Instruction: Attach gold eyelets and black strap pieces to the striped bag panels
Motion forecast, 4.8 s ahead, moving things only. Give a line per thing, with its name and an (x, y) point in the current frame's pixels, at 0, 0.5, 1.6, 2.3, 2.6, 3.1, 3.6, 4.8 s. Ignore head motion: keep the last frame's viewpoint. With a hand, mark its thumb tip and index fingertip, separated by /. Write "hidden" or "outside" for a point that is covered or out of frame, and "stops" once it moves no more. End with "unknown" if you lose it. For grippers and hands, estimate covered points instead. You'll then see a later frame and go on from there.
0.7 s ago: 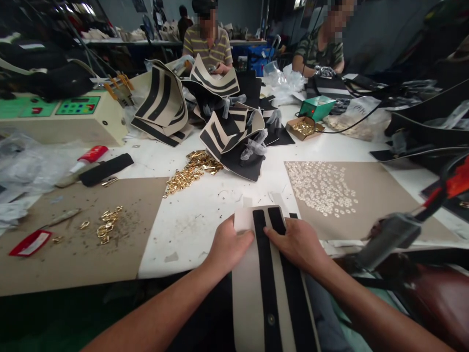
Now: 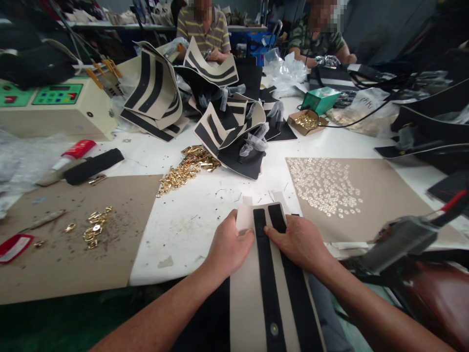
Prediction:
beige and black striped bag panel: (271, 282) (272, 275) (270, 283) (272, 297) (272, 297) (267, 292) (269, 295) (266, 290)
grey electric screwdriver: (396, 246) (396, 246) (396, 246) (396, 246) (396, 246) (396, 246) (396, 246) (305, 190)
left hand: (251, 229)/(253, 218) (255, 230)/(255, 207) (258, 233)/(261, 227) (260, 238)/(260, 230) stops
right hand: (268, 226)/(274, 230) (268, 227)/(273, 227) (324, 230)/(321, 233) (320, 242)/(321, 246) (314, 235)/(313, 239) (260, 229)/(261, 235) (274, 230)/(272, 225) (260, 204)/(272, 215)

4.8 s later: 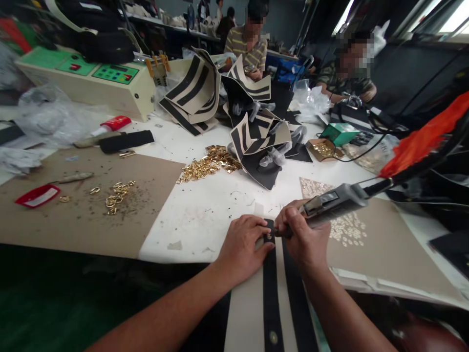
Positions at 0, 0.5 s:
grey electric screwdriver: (331, 205) (319, 208)
right hand: (287, 208)/(293, 222) (276, 211)/(283, 222)

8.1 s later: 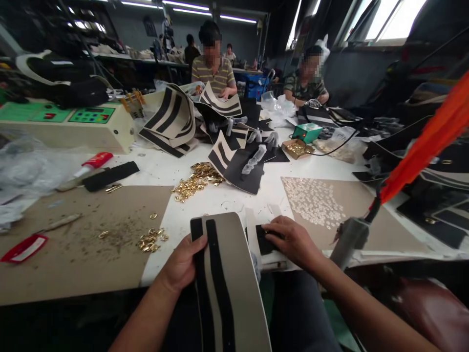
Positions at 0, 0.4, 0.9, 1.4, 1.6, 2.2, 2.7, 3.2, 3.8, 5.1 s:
beige and black striped bag panel: (229, 286) (228, 289) (225, 295) (225, 293) (226, 292) (226, 289) (228, 291) (263, 343) (280, 328) (270, 278)
gold oval eyelet: (264, 228) (265, 233) (258, 236) (250, 239) (249, 237) (250, 235) (255, 238) (314, 275) (314, 275) hidden
left hand: (209, 238)/(216, 234) (208, 239)/(217, 236) (206, 243)/(216, 239) (207, 242)/(217, 237) (206, 241)/(216, 237) (206, 240)/(217, 238) (208, 241)/(218, 237) (242, 275)/(244, 261) (275, 286)/(270, 274) (257, 234)/(260, 227)
right hand: (268, 235)/(262, 229) (270, 235)/(265, 232) (265, 237)/(261, 240) (264, 238)/(261, 240) (262, 235)/(260, 239) (263, 236)/(259, 238) (263, 237)/(259, 236) (290, 257)/(269, 249) (282, 296)/(276, 291) (269, 235)/(273, 239)

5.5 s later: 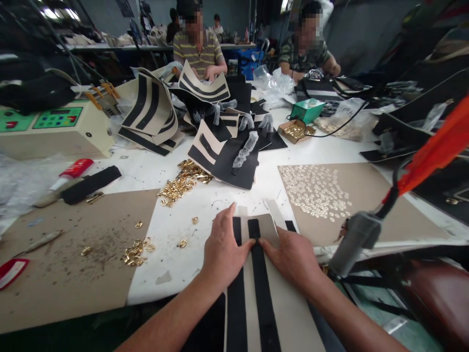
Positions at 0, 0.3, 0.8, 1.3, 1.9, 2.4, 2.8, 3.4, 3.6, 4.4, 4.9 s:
beige and black striped bag panel: (265, 291) (268, 278) (267, 259) (265, 282) (269, 305) (263, 303) (261, 301) (265, 303) (265, 304) (261, 295) (261, 293)
grey electric screwdriver: (355, 242) (355, 242) (355, 242) (355, 242) (355, 242) (355, 242) (355, 242) (355, 242) (355, 242) (286, 203) (284, 206)
left hand: (247, 238)/(238, 209) (255, 240)/(257, 229) (258, 239)/(254, 228) (256, 243)/(258, 233) (256, 251)/(258, 241) (257, 251)/(256, 238) (258, 251)/(255, 235) (257, 250)/(256, 235) (257, 250)/(257, 239) stops
right hand: (263, 238)/(269, 238) (266, 238)/(266, 225) (377, 221)/(365, 211) (364, 240)/(353, 239) (380, 261)/(366, 252) (254, 242)/(257, 249) (253, 240)/(255, 245) (268, 239)/(265, 236) (343, 266)/(350, 261) (250, 211)/(257, 216) (249, 211)/(259, 224)

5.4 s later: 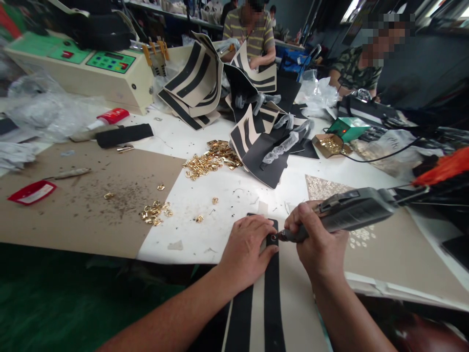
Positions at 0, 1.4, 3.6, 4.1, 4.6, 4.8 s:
beige and black striped bag panel: (274, 291) (273, 291) (302, 321) outside outside (247, 326)
left hand: (276, 248)/(279, 235) (277, 250)/(278, 236) (297, 345)/(310, 322) unknown

